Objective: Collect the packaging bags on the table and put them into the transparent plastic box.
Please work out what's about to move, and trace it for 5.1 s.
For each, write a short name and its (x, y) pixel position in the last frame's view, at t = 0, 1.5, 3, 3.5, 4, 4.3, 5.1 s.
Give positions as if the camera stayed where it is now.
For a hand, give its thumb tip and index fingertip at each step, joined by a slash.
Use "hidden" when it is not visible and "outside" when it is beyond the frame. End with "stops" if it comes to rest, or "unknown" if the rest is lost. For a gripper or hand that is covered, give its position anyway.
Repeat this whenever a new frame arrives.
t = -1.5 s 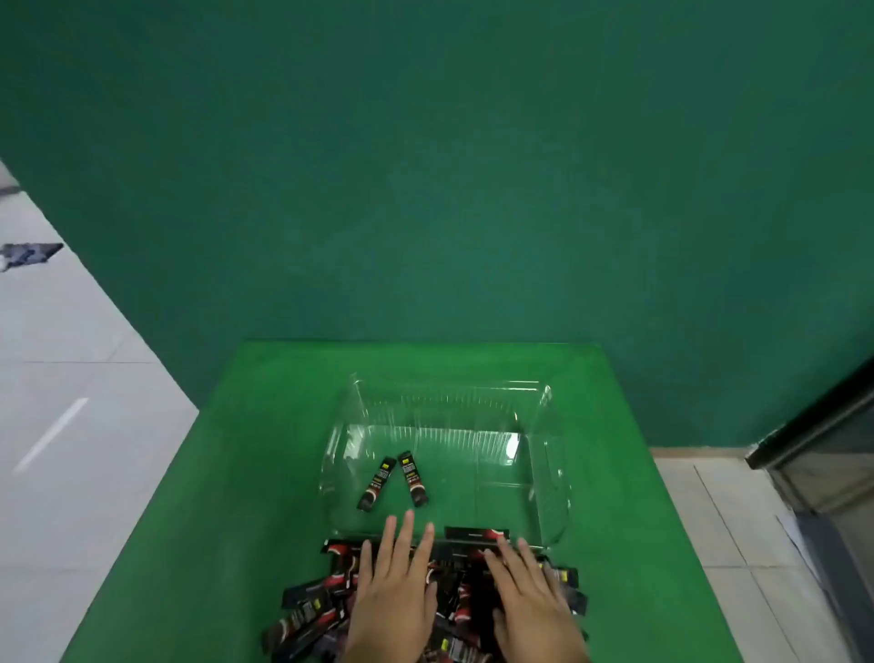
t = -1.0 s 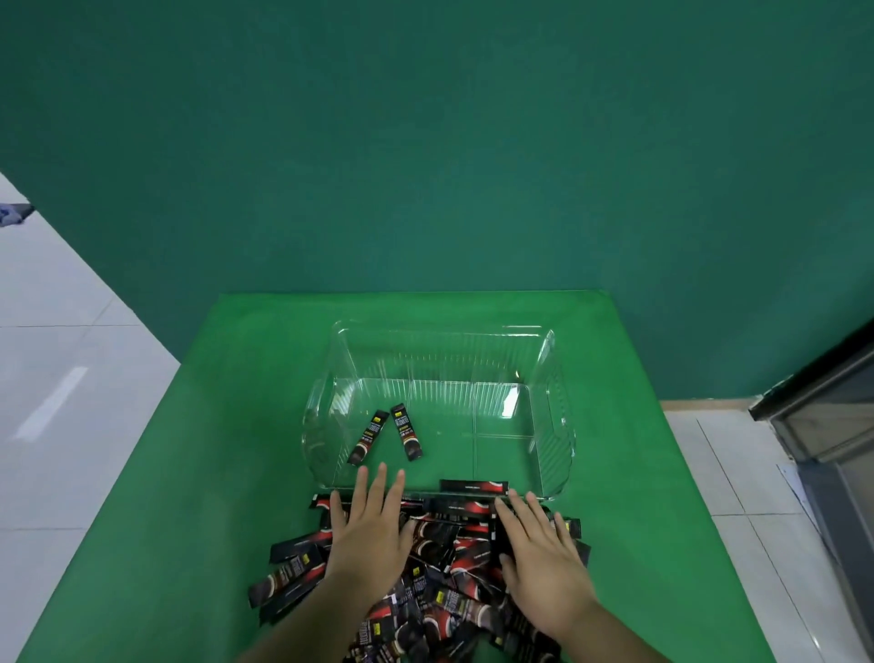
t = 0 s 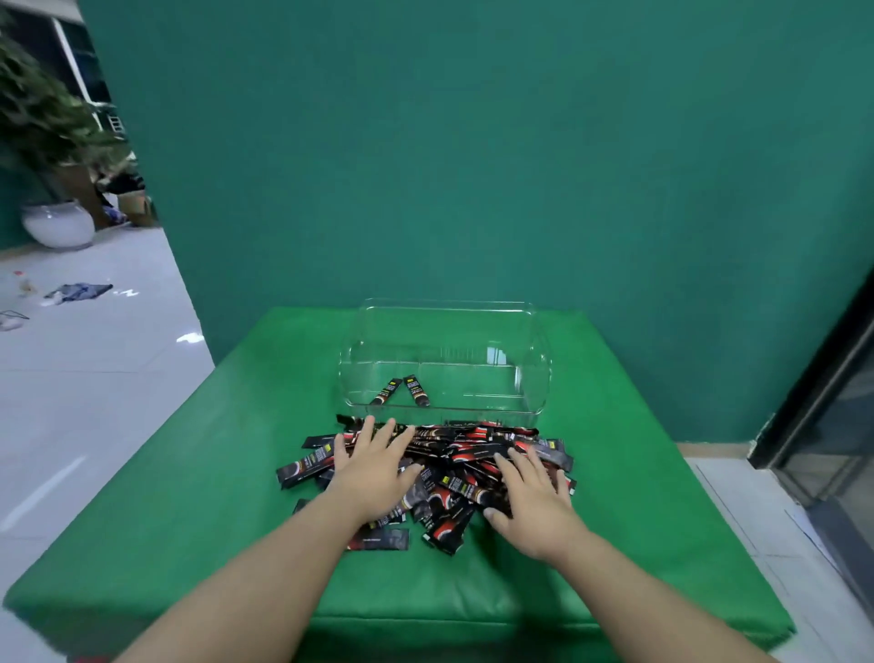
left hand: (420, 459)/(412, 418) (401, 478)/(382, 413) (419, 345)/(423, 312) (392, 433)/(391, 396) (352, 566)/(356, 456) (368, 515)/(352, 433) (373, 453)/(380, 414)
right hand: (483, 499)/(496, 443) (421, 465)/(421, 418) (474, 385)/(473, 344) (480, 459)/(490, 407) (465, 490)/(497, 416) (461, 488)/(492, 417) (478, 452)/(466, 421)

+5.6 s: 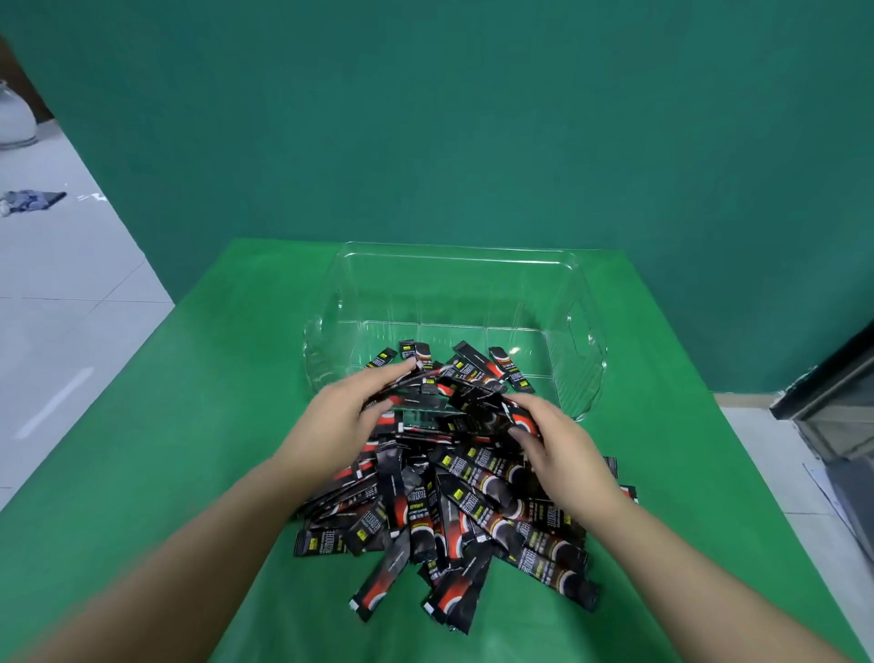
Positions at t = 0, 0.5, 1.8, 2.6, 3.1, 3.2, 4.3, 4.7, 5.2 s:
pile of black and red sachets: (448, 472) (459, 487) (440, 507) (438, 498) (438, 479) (440, 474) (442, 507) (444, 507) (447, 493)
left hand: (391, 399)/(418, 351) (431, 330)/(424, 276) (392, 547)/(357, 435) (387, 483)/(382, 417) (382, 434)/(392, 389) (390, 416)/(403, 373) (423, 472)/(427, 424) (415, 573)/(422, 446) (415, 548)/(413, 432)
right hand: (509, 428)/(499, 394) (503, 353)/(508, 320) (502, 583)/(541, 456) (511, 490)/(503, 436) (509, 444)/(507, 413) (508, 426)/(509, 396) (463, 540)/(465, 441) (432, 621)/(439, 481) (480, 540)/(498, 435)

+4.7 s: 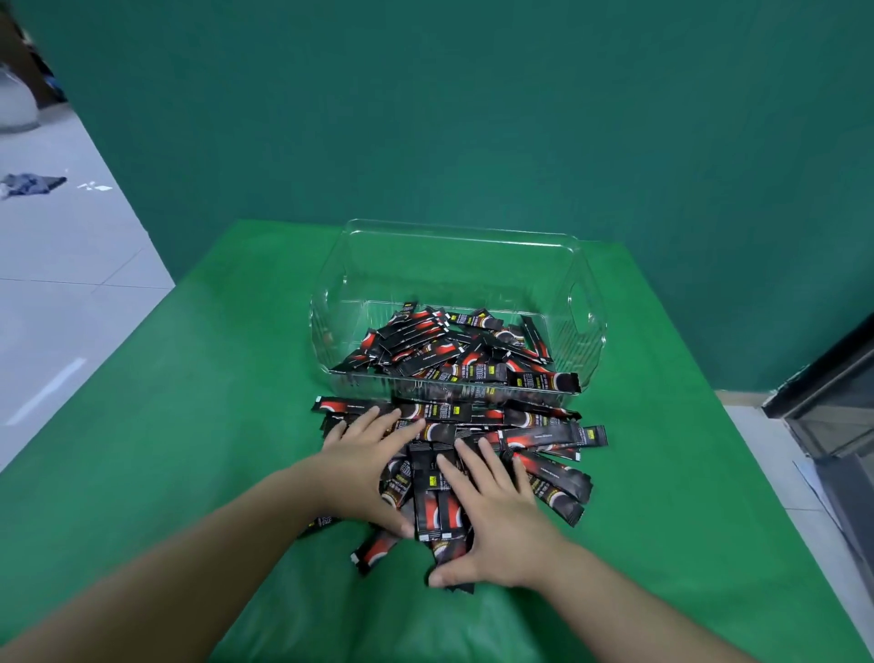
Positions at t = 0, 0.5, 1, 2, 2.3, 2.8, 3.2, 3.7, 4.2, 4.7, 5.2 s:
pile of black and red sachets: (444, 472) (447, 460) (454, 458) (460, 409) (454, 414) (452, 449) (454, 450) (452, 443) (451, 434) (461, 348) (458, 349)
left hand: (414, 534)/(423, 416) (415, 512)/(415, 402) (404, 437)/(416, 398) (434, 342)/(438, 297) (423, 408)/(430, 366) (391, 529)/(373, 415) (408, 489)/(384, 395) (394, 467)/(376, 400) (369, 443)/(381, 392) (411, 349)/(420, 291) (432, 360)/(432, 329)
right hand: (430, 578)/(440, 448) (479, 505)/(498, 407) (511, 459)/(506, 415) (484, 358)/(496, 309) (508, 426)/(514, 394) (515, 552)/(545, 436) (504, 512)/(529, 407) (507, 476)/(528, 419) (543, 450)/(537, 428) (511, 361)/(509, 325) (501, 357)/(510, 334)

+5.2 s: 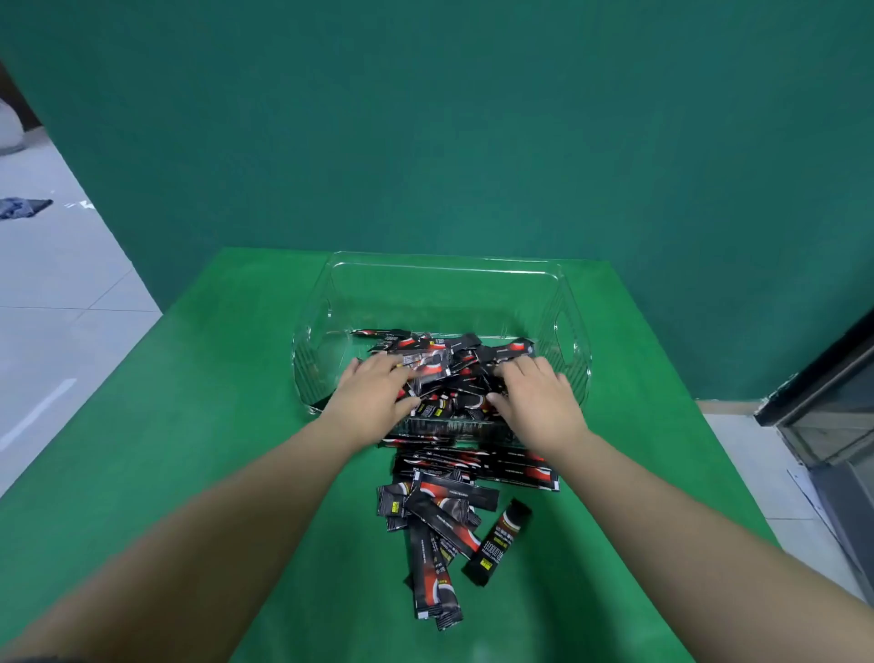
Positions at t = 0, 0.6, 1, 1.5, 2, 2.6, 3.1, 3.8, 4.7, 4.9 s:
pile of black and red sachets: (444, 383) (447, 421) (447, 421) (450, 437) (448, 435) (446, 434) (448, 424) (445, 408) stops
left hand: (418, 395)/(417, 361) (423, 504)/(429, 432) (400, 595)/(471, 547) (454, 584)/(463, 525) (454, 566)/(425, 491) (434, 542)/(429, 475) (415, 464)/(438, 412) (434, 486)/(455, 456) (411, 519)/(443, 494) (426, 502)/(451, 477)
right hand: (487, 391)/(496, 366) (504, 476)/(507, 436) (520, 562)/(509, 493) (482, 587)/(487, 484) (452, 564)/(473, 476) (456, 542)/(469, 490) (510, 468)/(483, 422) (518, 499)/(503, 471) (557, 521)/(534, 491) (550, 526)/(529, 500)

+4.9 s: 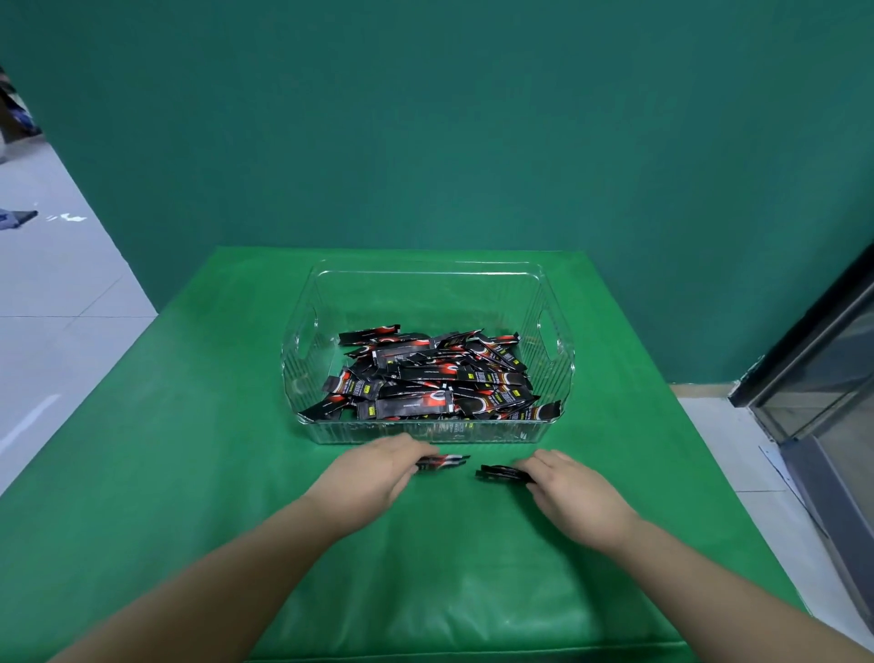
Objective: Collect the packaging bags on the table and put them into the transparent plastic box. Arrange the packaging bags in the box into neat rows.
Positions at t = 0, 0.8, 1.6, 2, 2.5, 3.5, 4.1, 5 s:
transparent plastic box: (427, 351) (425, 352) (436, 426) (434, 468) (436, 461) stops
pile of black and red sachets: (432, 377) (432, 377) (432, 377) (432, 377) (431, 495) (425, 490) stops
left hand: (416, 457)/(438, 436) (378, 400)/(373, 365) (376, 491)/(399, 434) (368, 556)/(386, 462) (311, 559)/(348, 450) (510, 528)/(514, 469) (382, 483)/(402, 416) (381, 466)/(403, 426)
right hand: (527, 477)/(509, 457) (472, 433)/(473, 392) (491, 527)/(485, 506) (503, 585)/(484, 555) (546, 550)/(519, 479) (532, 492)/(530, 447) (512, 503)/(520, 458) (473, 474)/(507, 445)

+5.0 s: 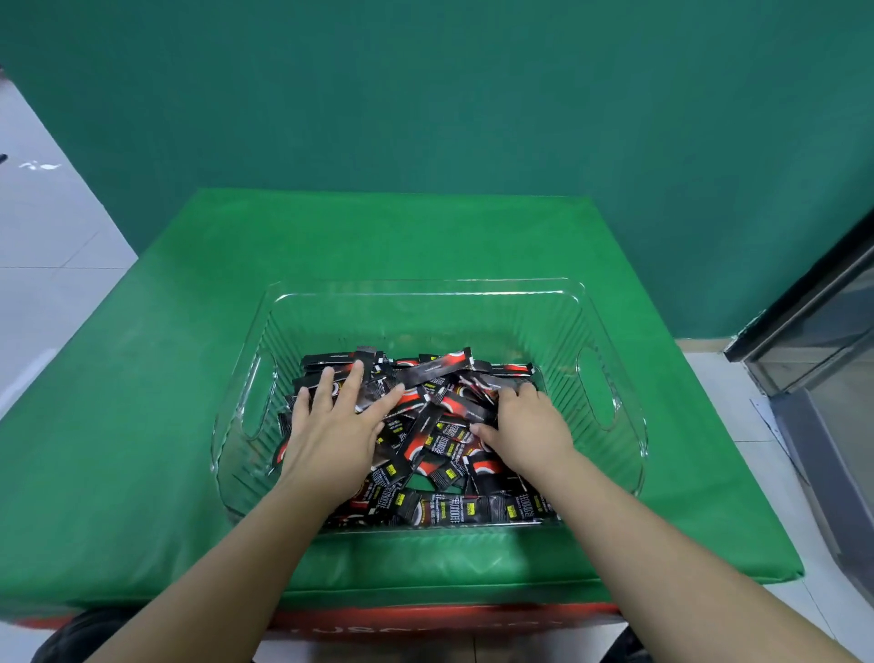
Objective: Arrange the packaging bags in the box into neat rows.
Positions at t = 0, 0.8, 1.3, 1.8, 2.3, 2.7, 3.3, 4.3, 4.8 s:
pile of black and red sachets: (418, 437) (383, 424) (361, 422) (374, 426) (391, 433) (389, 432) (390, 433) (381, 442) (382, 438)
left hand: (376, 410)/(398, 370) (379, 427)/(354, 352) (356, 410)/(336, 332) (408, 423)/(411, 386) (398, 423)/(400, 374) (393, 413)/(393, 368) (420, 424)/(417, 388) (409, 512)/(412, 425) (380, 447)/(424, 383)
right hand: (469, 419)/(504, 391) (433, 369)/(476, 367) (385, 392)/(408, 375) (459, 405)/(431, 395) (478, 392)/(478, 404) (446, 361)/(452, 363) (440, 373)/(433, 392) (423, 458)/(433, 429) (438, 414)/(435, 423)

